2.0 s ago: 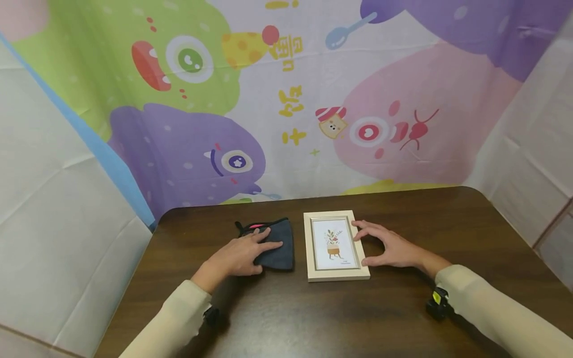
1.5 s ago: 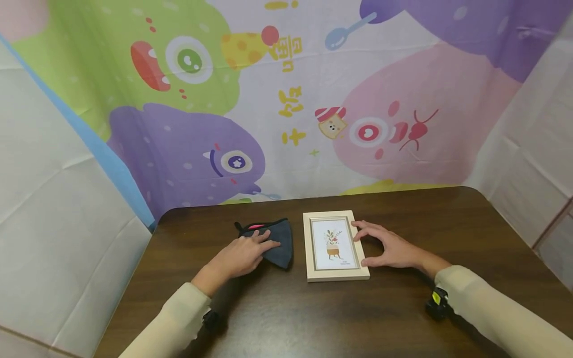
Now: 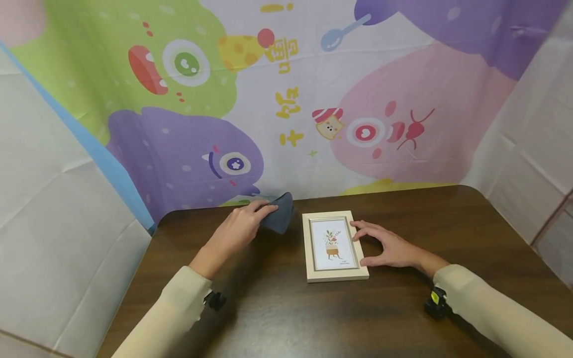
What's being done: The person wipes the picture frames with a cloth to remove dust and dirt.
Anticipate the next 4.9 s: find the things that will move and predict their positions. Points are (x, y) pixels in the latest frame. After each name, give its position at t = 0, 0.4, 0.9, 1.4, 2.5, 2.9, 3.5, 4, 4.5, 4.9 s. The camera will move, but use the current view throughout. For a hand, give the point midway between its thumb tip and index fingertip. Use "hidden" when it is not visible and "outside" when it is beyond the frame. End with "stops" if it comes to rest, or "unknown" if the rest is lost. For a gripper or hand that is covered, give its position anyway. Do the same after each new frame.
dark gray cleaning cloth: (273, 214) (282, 200) (294, 190) (306, 189) (335, 200) (338, 205) (338, 205) (335, 205) (318, 207) (311, 207)
left hand: (267, 209) (274, 195) (286, 186) (299, 184) (329, 194) (336, 205) (337, 206) (334, 207) (317, 208) (307, 208)

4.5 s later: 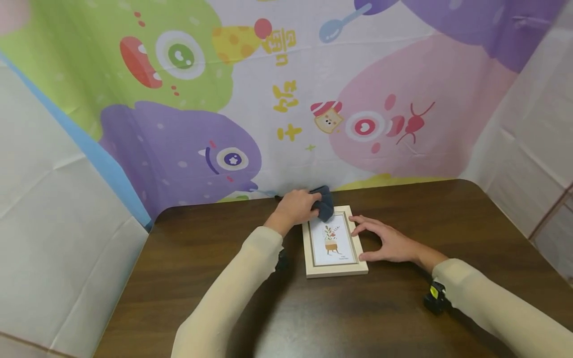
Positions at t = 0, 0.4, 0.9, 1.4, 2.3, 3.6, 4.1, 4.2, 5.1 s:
dark gray cleaning cloth: (317, 203) (309, 203) (316, 200) (330, 200) (332, 200) (313, 202) (330, 201) (332, 201) (333, 195)
left hand: (315, 204) (305, 204) (315, 202) (328, 202) (330, 202) (311, 205) (326, 205) (329, 205) (326, 194)

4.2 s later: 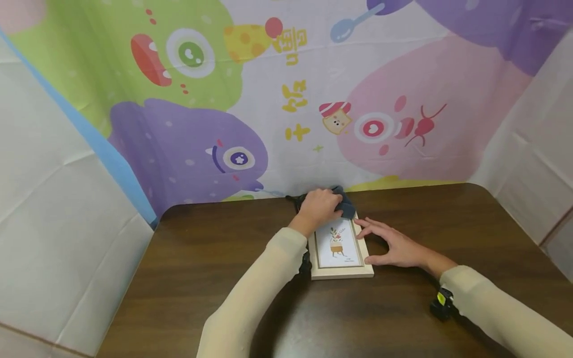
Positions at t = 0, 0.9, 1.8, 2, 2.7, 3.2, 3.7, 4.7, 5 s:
dark gray cleaning cloth: (338, 202) (339, 197) (343, 201) (343, 200) (342, 202) (325, 202) (315, 202) (340, 202) (346, 202)
left hand: (335, 206) (332, 195) (339, 199) (338, 200) (337, 200) (322, 201) (313, 203) (336, 203) (340, 203)

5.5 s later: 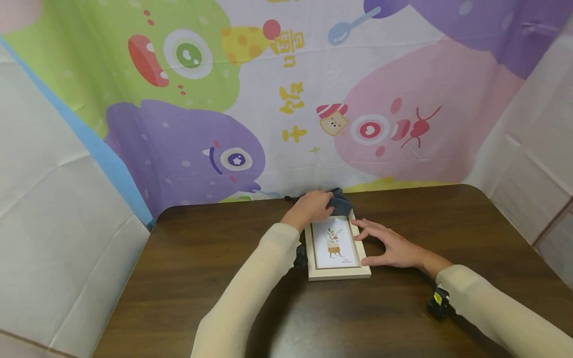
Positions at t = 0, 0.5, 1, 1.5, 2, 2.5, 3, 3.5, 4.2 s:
dark gray cleaning cloth: (333, 203) (316, 203) (319, 204) (335, 204) (349, 204) (340, 198) (334, 194) (325, 194) (299, 193)
left hand: (329, 202) (313, 202) (316, 201) (331, 203) (345, 204) (335, 191) (329, 184) (322, 181) (298, 176)

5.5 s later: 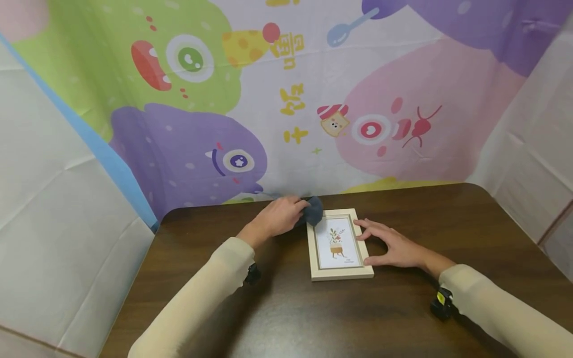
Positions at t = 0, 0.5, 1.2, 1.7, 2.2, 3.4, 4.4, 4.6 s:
dark gray cleaning cloth: (305, 212) (309, 217) (309, 227) (312, 252) (313, 261) (311, 213) (312, 234) (314, 246)
left hand: (302, 209) (307, 219) (310, 234) (313, 261) (314, 267) (307, 216) (313, 243) (313, 255)

